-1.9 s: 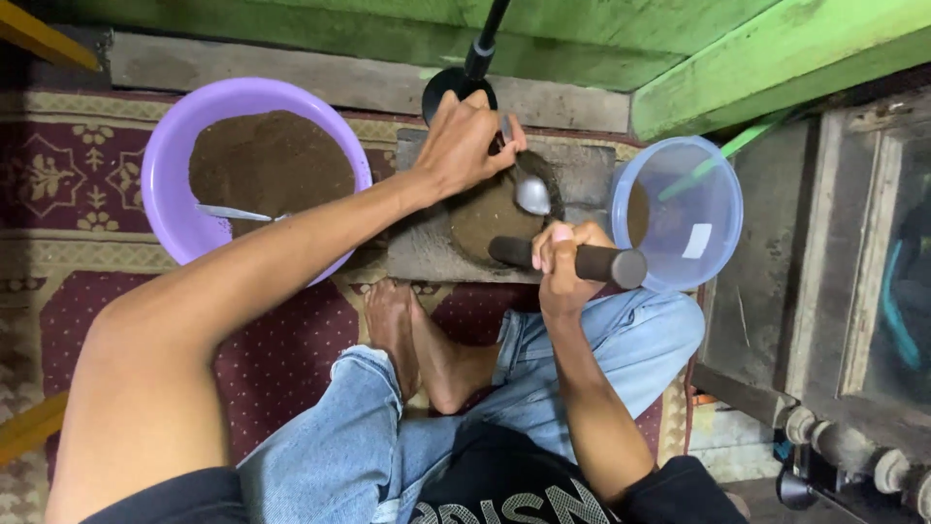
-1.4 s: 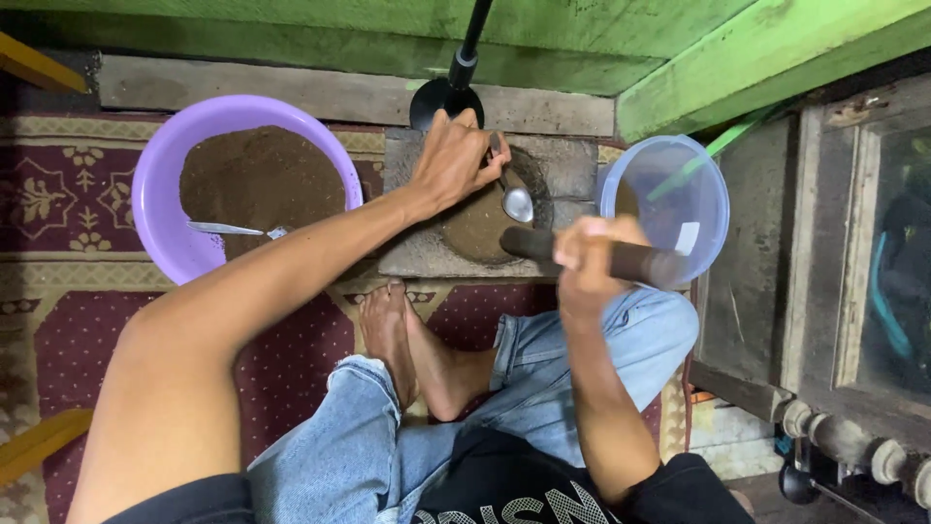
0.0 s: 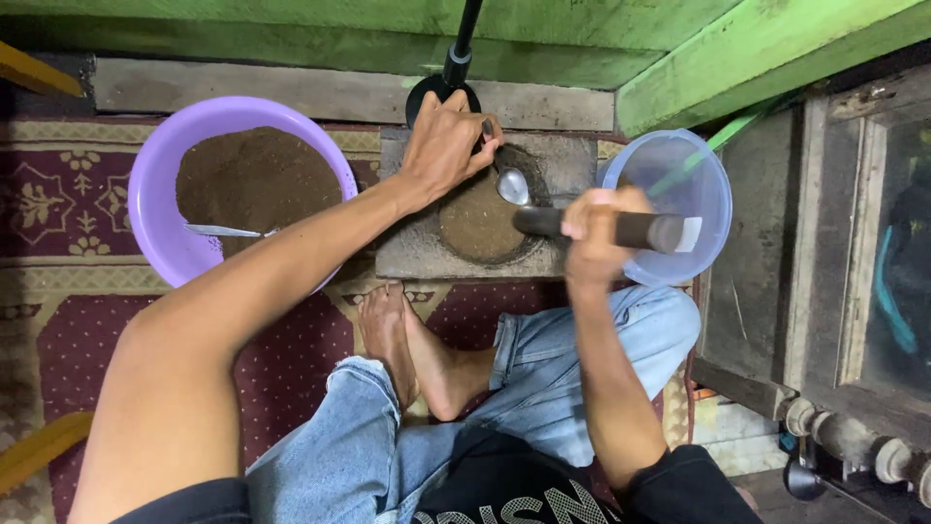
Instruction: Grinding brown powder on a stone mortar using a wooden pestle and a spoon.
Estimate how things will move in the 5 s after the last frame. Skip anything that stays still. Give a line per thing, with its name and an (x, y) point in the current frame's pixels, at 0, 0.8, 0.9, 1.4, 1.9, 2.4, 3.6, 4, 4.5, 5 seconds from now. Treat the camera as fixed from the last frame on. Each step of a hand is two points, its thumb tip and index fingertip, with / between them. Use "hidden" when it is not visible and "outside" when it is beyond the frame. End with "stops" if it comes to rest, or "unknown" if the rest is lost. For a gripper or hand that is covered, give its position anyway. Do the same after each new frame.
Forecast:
dark wooden pestle: (599, 227) (596, 240) (597, 234) (578, 260) (597, 266) (557, 246) (508, 208) (598, 198) (595, 195) (599, 189)
metal spoon: (503, 167) (513, 180) (512, 179) (506, 179) (494, 182) (482, 164) (475, 153) (463, 165) (452, 182) (462, 185)
left hand: (491, 142)/(489, 139) (505, 158)/(502, 158) (502, 155)/(501, 156) (502, 154)/(495, 155) (487, 153)/(473, 159) (473, 142)/(476, 140) (473, 139)/(472, 142) (453, 142)/(453, 144) (442, 159)/(445, 164) (453, 162)/(456, 165)
right hand: (596, 201)/(601, 211) (590, 206)/(591, 240) (596, 198)/(593, 234) (569, 227)/(569, 259) (583, 233)/(590, 274) (545, 219)/(555, 241) (487, 174)/(490, 212) (589, 153)/(585, 193) (600, 154)/(597, 191) (602, 146)/(592, 183)

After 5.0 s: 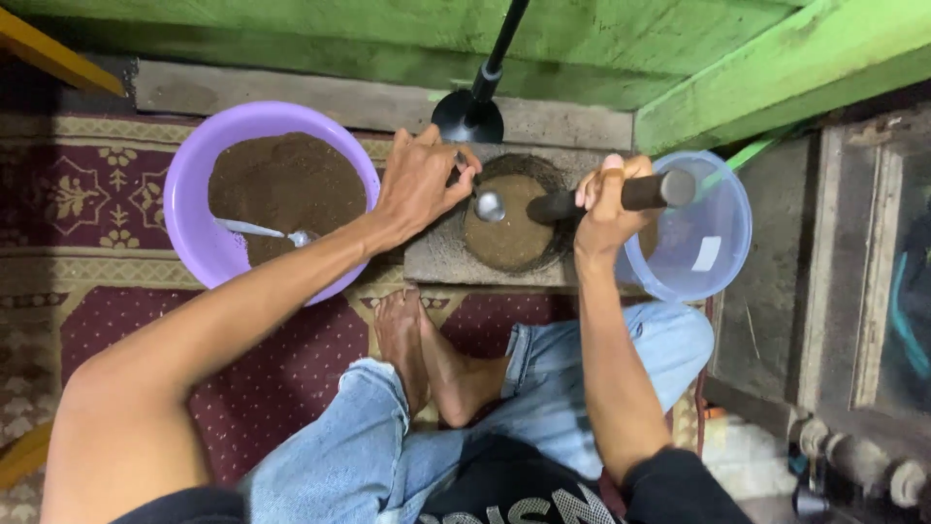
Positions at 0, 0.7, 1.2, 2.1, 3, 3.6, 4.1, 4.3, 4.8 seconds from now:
dark wooden pestle: (611, 198) (612, 174) (615, 166) (572, 171) (578, 188) (639, 184) (613, 214) (664, 231) (605, 233)
metal spoon: (476, 192) (471, 189) (478, 213) (473, 229) (478, 238) (474, 208) (480, 173) (475, 179) (493, 176)
left hand: (468, 169)/(470, 172) (460, 169)/(463, 170) (465, 195)/(467, 193) (458, 211)/(460, 210) (463, 226)/(466, 225) (460, 189)/(462, 186) (464, 154)/(468, 152) (460, 159)/(465, 161) (481, 160)/(486, 160)
right hand: (615, 156)/(605, 192) (622, 131)/(608, 167) (614, 117)/(608, 152) (566, 127)/(561, 164) (559, 144)/(560, 192) (636, 135)/(630, 179) (613, 172)/(608, 209) (674, 187)/(664, 228) (604, 195)/(603, 231)

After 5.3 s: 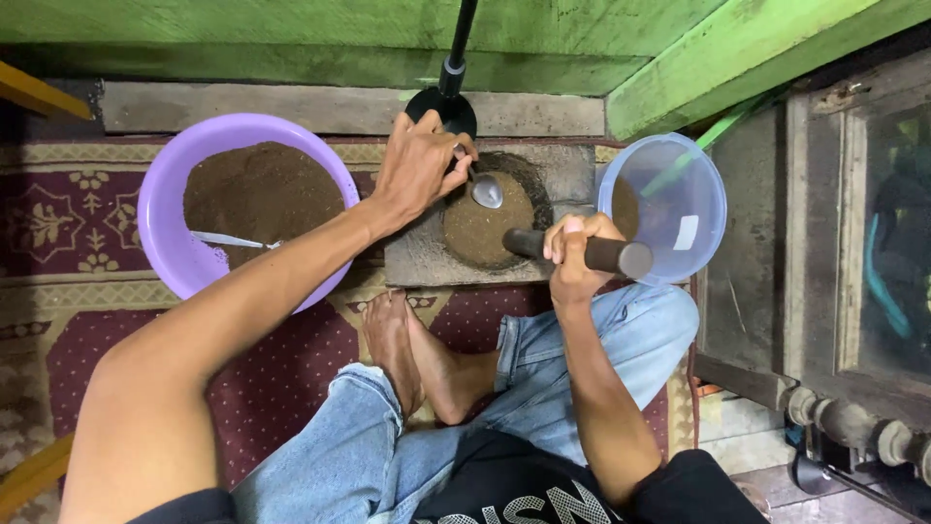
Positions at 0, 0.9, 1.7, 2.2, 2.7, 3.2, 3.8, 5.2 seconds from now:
dark wooden pestle: (576, 250) (564, 245) (554, 246) (512, 219) (500, 199) (581, 225) (618, 202) (639, 187)
metal spoon: (474, 175) (500, 181) (492, 174) (501, 158) (482, 143) (467, 171) (444, 209) (470, 217)
left hand: (467, 155)/(466, 157) (499, 167)/(490, 166) (494, 157)/(470, 156) (502, 154)/(491, 148) (481, 138)/(478, 131) (461, 153)/(460, 155) (432, 193)/(432, 190) (456, 202)/(460, 201)
right hand: (570, 218)/(571, 255) (553, 209)/(559, 251) (533, 210)/(543, 256) (497, 186)/(504, 225) (479, 165)/(484, 201) (577, 181)/(573, 223) (617, 159)/(617, 200) (634, 140)/(629, 186)

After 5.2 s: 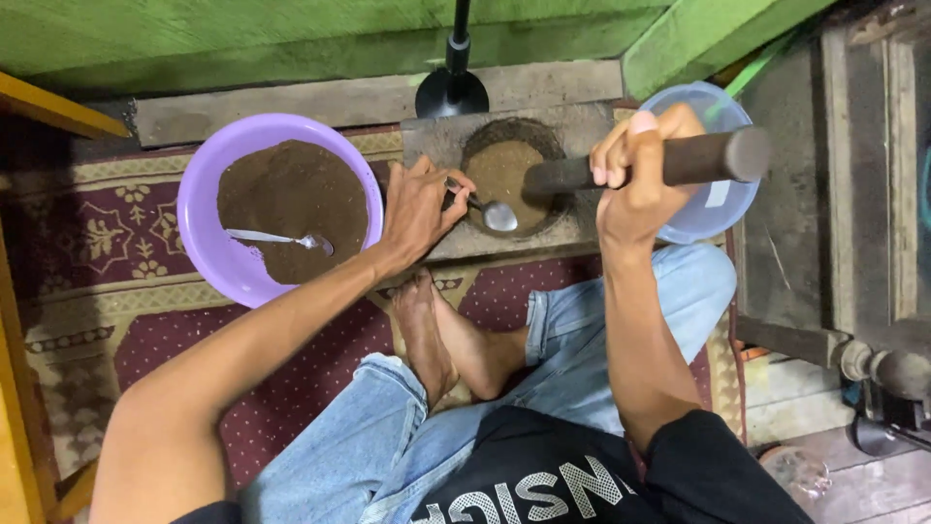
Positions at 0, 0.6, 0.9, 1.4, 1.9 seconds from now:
dark wooden pestle: (647, 164) (603, 172) (565, 161) (608, 132) (590, 121)
metal spoon: (479, 204) (474, 216) (480, 215) (487, 211) (491, 174)
left hand: (463, 189)/(467, 188) (453, 206)/(459, 204) (464, 210)/(470, 204) (463, 196)/(467, 194) (463, 151)/(473, 149)
right hand: (641, 114)/(637, 164) (592, 126)/(594, 168) (554, 127)/(563, 139) (588, 78)/(598, 114) (571, 76)/(577, 99)

